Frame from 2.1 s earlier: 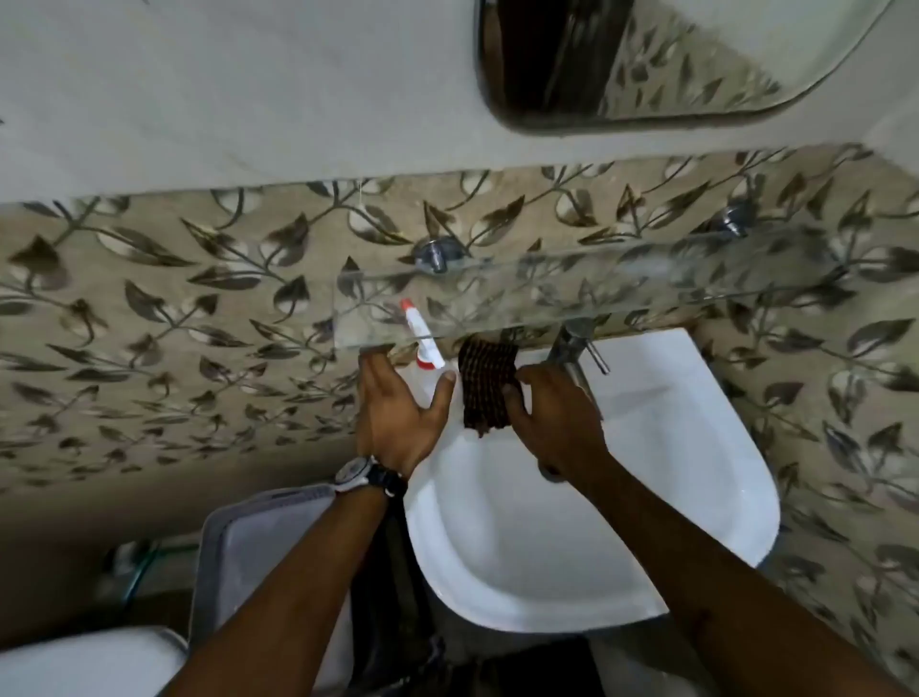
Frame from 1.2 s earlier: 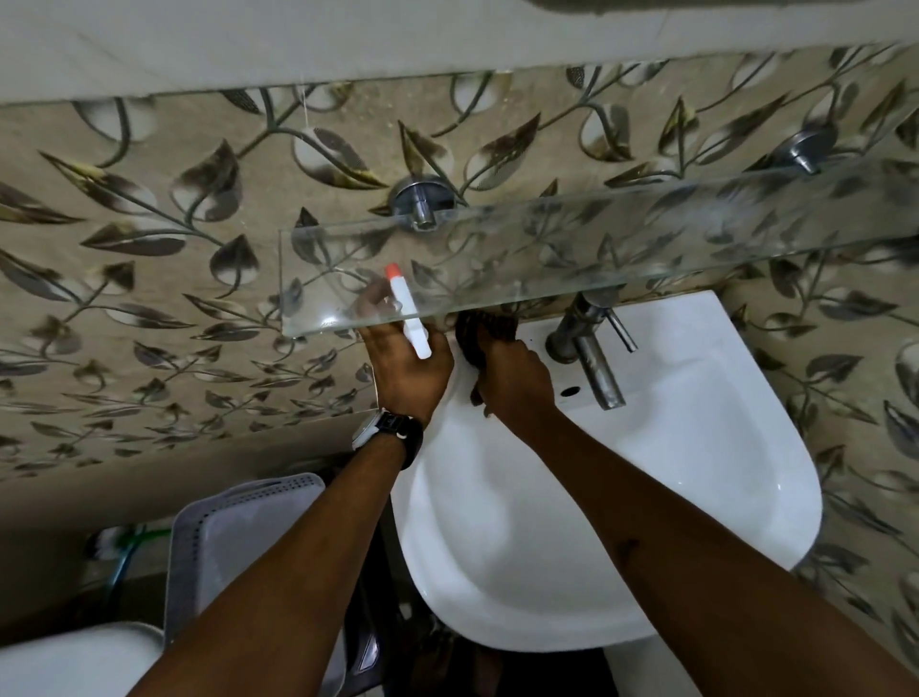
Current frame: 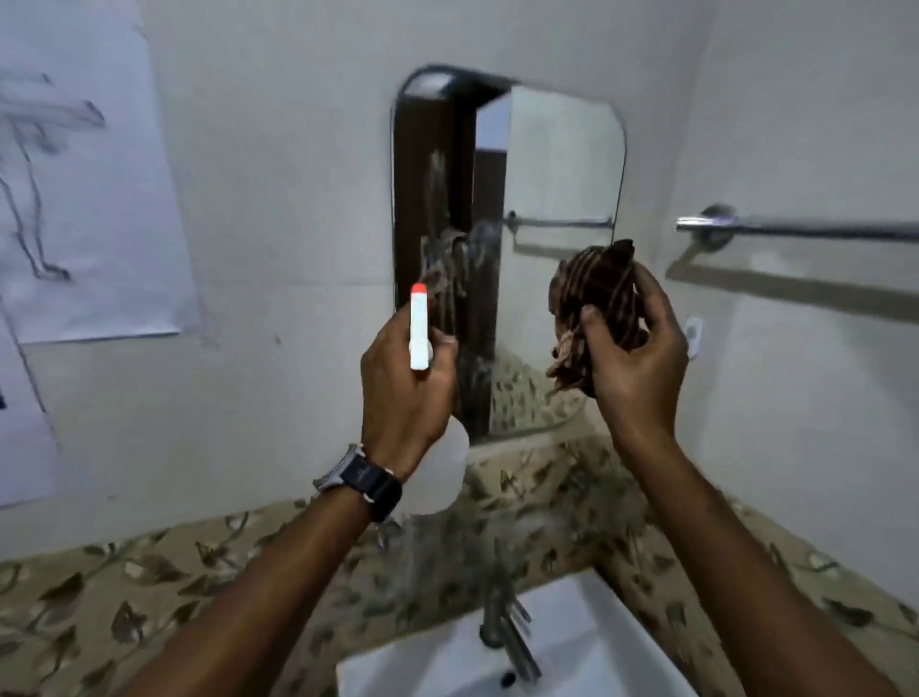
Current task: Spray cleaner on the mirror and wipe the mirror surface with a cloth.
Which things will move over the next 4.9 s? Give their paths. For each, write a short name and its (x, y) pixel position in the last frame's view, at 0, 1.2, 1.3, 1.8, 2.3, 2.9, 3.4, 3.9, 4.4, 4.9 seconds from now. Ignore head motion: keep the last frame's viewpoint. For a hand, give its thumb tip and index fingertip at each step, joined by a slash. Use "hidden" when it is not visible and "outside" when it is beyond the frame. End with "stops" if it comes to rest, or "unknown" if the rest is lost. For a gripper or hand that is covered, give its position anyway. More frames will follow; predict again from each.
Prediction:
white spray bottle with red nozzle: (434, 438) (472, 366) (495, 374) (496, 455) (451, 508) (460, 427) (368, 311) (351, 301) (370, 307) (368, 310)
dark checked cloth: (596, 313) (695, 256) (705, 264) (707, 302) (633, 340) (652, 284) (507, 124) (420, 152) (440, 130) (599, 157)
left hand: (443, 337)/(442, 326) (488, 288)/(489, 292) (506, 299)/(508, 302) (501, 372)/(503, 382) (460, 432)/(463, 439) (463, 354)/(478, 346) (370, 228)/(378, 168) (350, 235)/(362, 195) (372, 235)/(377, 189) (371, 244)/(381, 233)
right hand: (590, 304)/(631, 262) (707, 273)/(752, 204) (716, 283)/(762, 215) (721, 315)/(760, 253) (644, 349)/(674, 298) (658, 297)/(685, 275) (514, 130)/(530, 120) (380, 178)/(385, 123) (409, 140)/(412, 98) (587, 160)/(602, 138)

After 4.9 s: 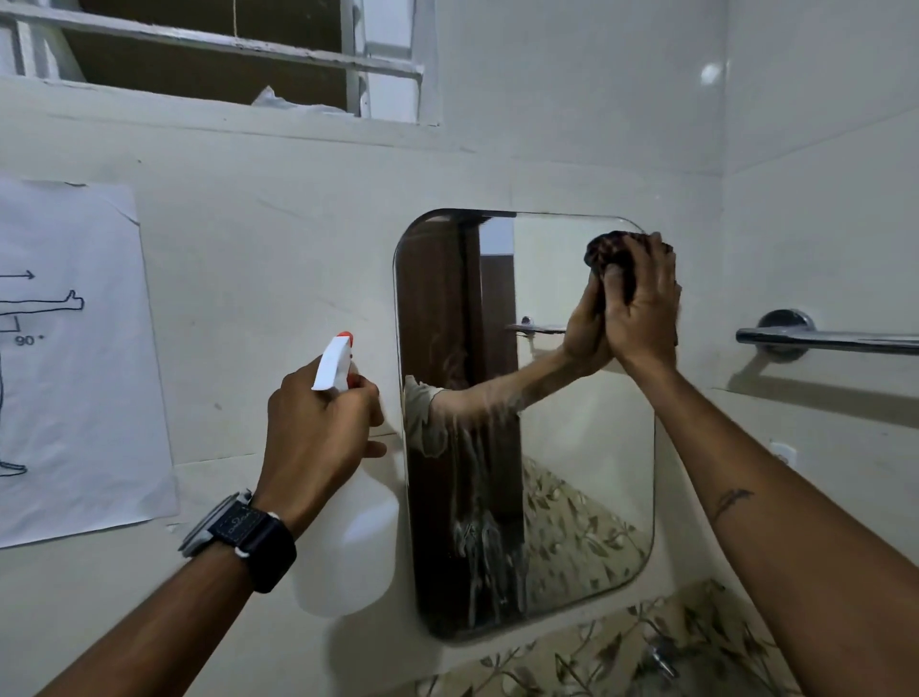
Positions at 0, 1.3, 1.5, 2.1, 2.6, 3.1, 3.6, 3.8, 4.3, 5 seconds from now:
white spray bottle with red nozzle: (349, 506) (357, 544) (360, 552) (326, 594) (331, 616) (332, 653) (313, 680) (312, 690) outside outside
dark checked cloth: (629, 262) (633, 346) (622, 349) (449, 443) (625, 430) (434, 539) (629, 501) (606, 509) (451, 595) (636, 547)
left hand: (367, 394)/(374, 387) (373, 433)/(388, 389) (375, 443)/(387, 387) (348, 471)/(369, 438) (358, 497)/(380, 477) (356, 535)/(382, 504) (342, 558)/(360, 532) (342, 574)/(362, 534) (369, 598)/(377, 517) (366, 606)/(377, 526)
right hand: (615, 266)/(629, 240) (613, 350)/(630, 323) (604, 353)/(622, 324) (417, 463)/(422, 415) (613, 436)/(635, 408) (398, 563)/(411, 513) (618, 506)/(636, 479) (594, 518)/(615, 487) (427, 625)/(428, 575) (631, 556)/(648, 530)

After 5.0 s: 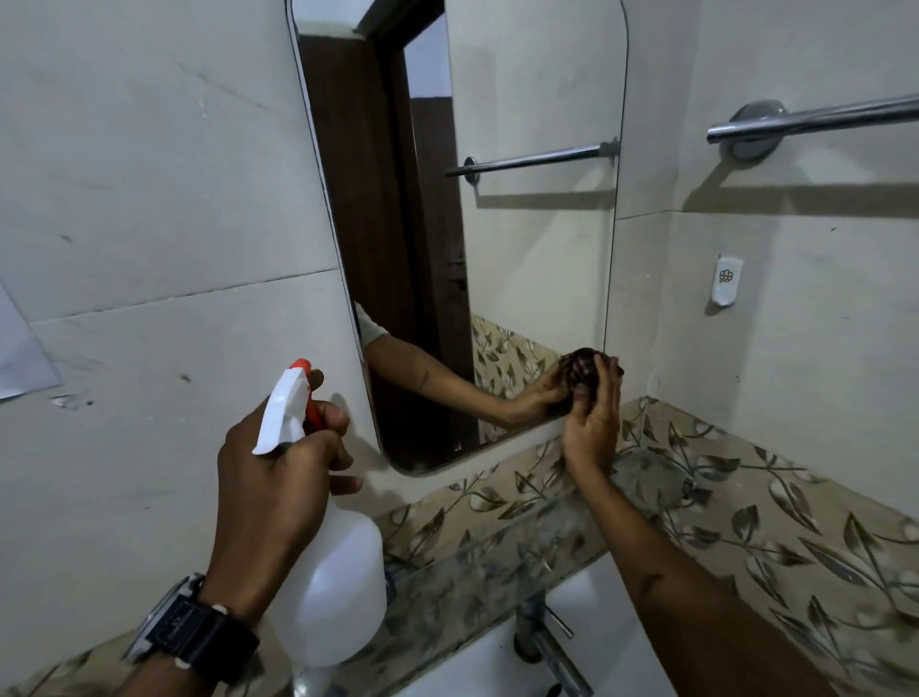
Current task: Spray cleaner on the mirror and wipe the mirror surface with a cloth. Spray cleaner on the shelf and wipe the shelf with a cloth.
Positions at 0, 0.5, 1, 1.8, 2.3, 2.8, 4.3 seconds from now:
white spray bottle with red nozzle: (327, 543) (296, 583) (278, 634) outside outside outside outside
dark checked cloth: (587, 374) (446, 448) (363, 582) (538, 541) (528, 572) (590, 568) (649, 453)
left hand: (328, 449)/(327, 372) (296, 481)/(297, 400) (275, 525)/(278, 431) outside outside outside (460, 617)/(463, 628)
right hand: (583, 381)/(598, 357) (429, 470)/(448, 430) (348, 591)/(368, 536) (546, 562)/(541, 513) (535, 589)/(530, 535) (596, 581)/(589, 527) (656, 468)/(650, 436)

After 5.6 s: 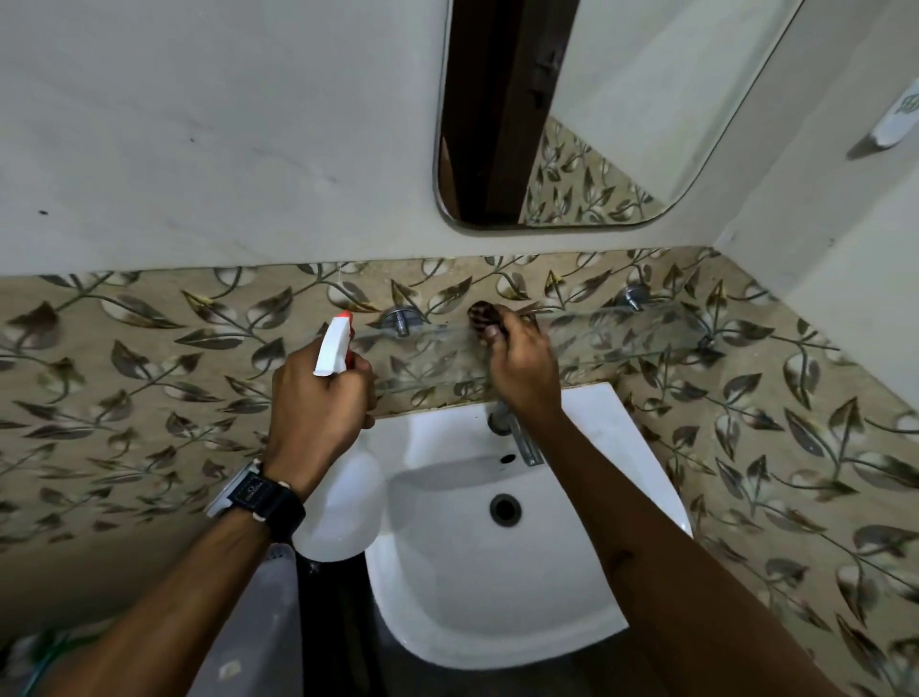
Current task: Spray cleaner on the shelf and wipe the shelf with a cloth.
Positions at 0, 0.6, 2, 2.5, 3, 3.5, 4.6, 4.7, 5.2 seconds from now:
white spray bottle with red nozzle: (345, 467) (266, 514) (367, 479) (458, 461) (482, 469) (419, 483) (318, 535) (322, 545) (358, 546)
dark checked cloth: (487, 319) (341, 334) (505, 370) (589, 354) (665, 340) (544, 364) (317, 347) (325, 346) (530, 316)
left hand: (350, 366)/(360, 370) (274, 405)/(281, 415) (376, 382)/(392, 387) (481, 375)/(488, 377) (505, 396)/(518, 393) (435, 406)/(455, 389) (323, 447)/(349, 424) (325, 451)/(360, 417) (361, 455)/(379, 436)
right hand: (498, 330)/(501, 312) (355, 349)/(362, 327) (530, 384)/(508, 354) (611, 375)/(592, 340) (677, 352)/(669, 328) (561, 390)/(551, 349) (340, 355)/(326, 326) (347, 350)/(334, 320) (547, 324)/(536, 302)

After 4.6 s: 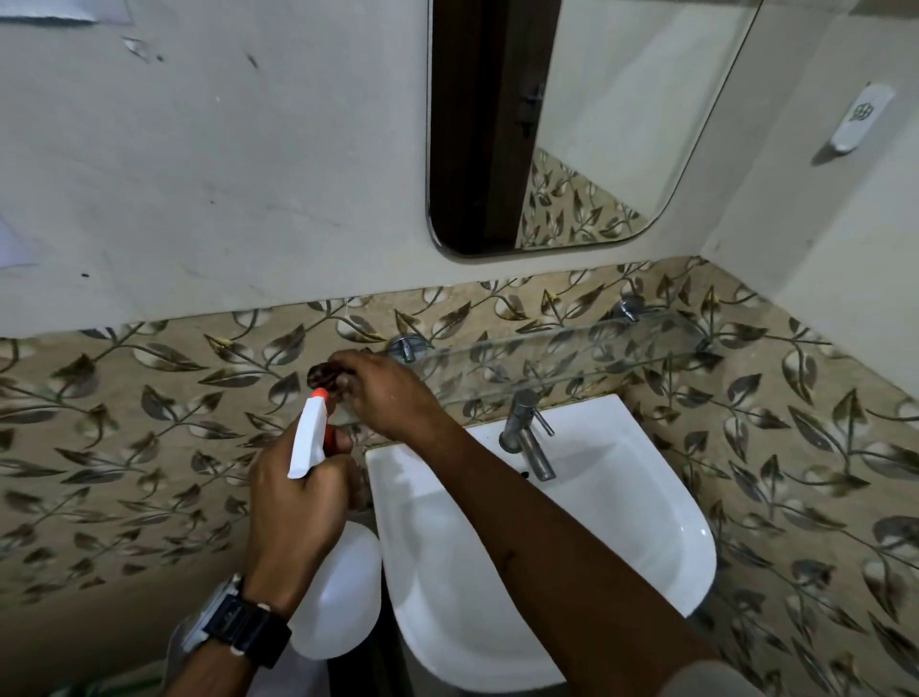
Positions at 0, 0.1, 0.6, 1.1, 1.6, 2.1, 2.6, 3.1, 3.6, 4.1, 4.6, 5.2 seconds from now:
white spray bottle with red nozzle: (336, 553) (339, 560) (374, 561) (405, 543) (349, 582) (306, 612) (297, 629) (325, 627) (361, 599) (343, 604) (291, 627) (333, 614)
dark checked cloth: (327, 378) (335, 376) (528, 334) (620, 318) (643, 322) (380, 419) (402, 519) (624, 383) (626, 369) (491, 387) (346, 427) (415, 520)
left hand: (337, 469)/(359, 446) (339, 473)/(368, 437) (372, 475)/(388, 455) (411, 460)/(420, 437) (351, 491)/(361, 472) (309, 514)/(335, 475) (296, 532)/(315, 496) (325, 533)/(347, 515) (362, 517)/(376, 502) (345, 526)/(364, 501) (300, 554)/(307, 511) (339, 534)/(364, 496)
right hand: (349, 384)/(335, 358) (355, 379)/(342, 352) (544, 341)/(533, 320) (633, 326)/(624, 307) (652, 339)/(654, 328) (414, 443)/(396, 401) (405, 488)/(389, 470) (657, 367)/(620, 351) (658, 363)/(622, 347) (518, 382)/(488, 374) (375, 408)/(335, 410) (416, 476)/(391, 490)

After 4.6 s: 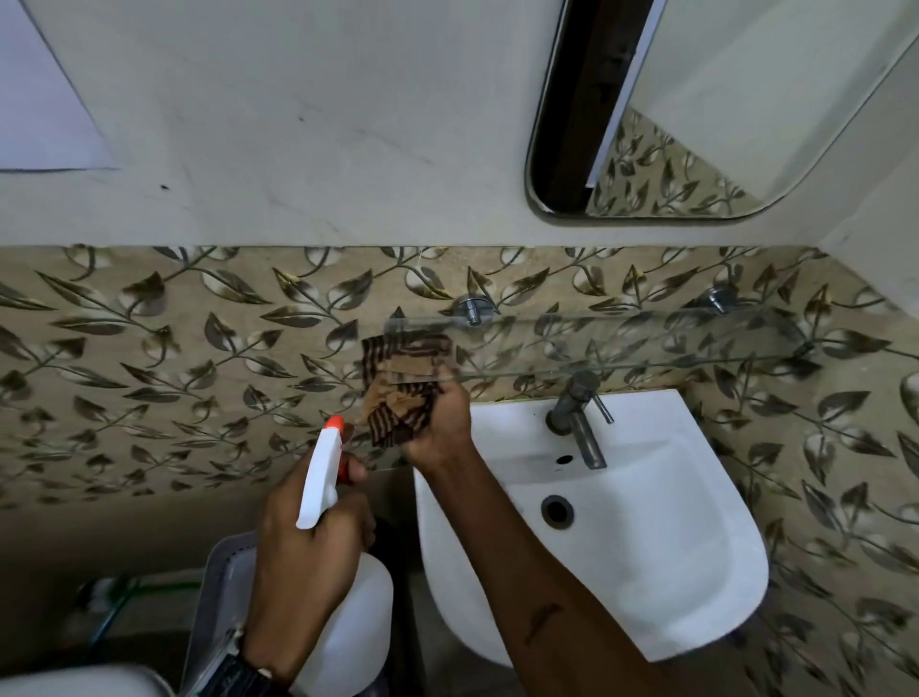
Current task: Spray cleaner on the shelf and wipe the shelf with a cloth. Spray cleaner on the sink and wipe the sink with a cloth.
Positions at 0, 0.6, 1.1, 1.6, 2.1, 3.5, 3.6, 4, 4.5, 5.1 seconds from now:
white spray bottle with red nozzle: (347, 582) (389, 576) (461, 575) (459, 587) (477, 586) (385, 554) (376, 560) (381, 552) (377, 563) (437, 543)
dark checked cloth: (404, 384) (462, 489) (614, 517) (610, 532) (613, 537) (513, 414) (512, 416) (419, 426) (426, 429) (545, 450)
left hand: (358, 508)/(372, 467) (396, 494)/(434, 461) (474, 509)/(493, 483) (475, 497)/(483, 491) (495, 504)/(512, 513) (398, 478)/(416, 468) (385, 491)/(396, 480) (390, 493)/(413, 465) (383, 505)/(414, 477) (448, 480)/(468, 454)
right hand: (433, 368)/(395, 365) (468, 445)/(441, 455) (649, 490)/(601, 486) (641, 501)/(603, 501) (643, 514)/(611, 510) (509, 424)/(513, 399) (507, 419)/(516, 400) (425, 439)/(423, 416) (415, 442)/(418, 423) (564, 463)/(553, 436)

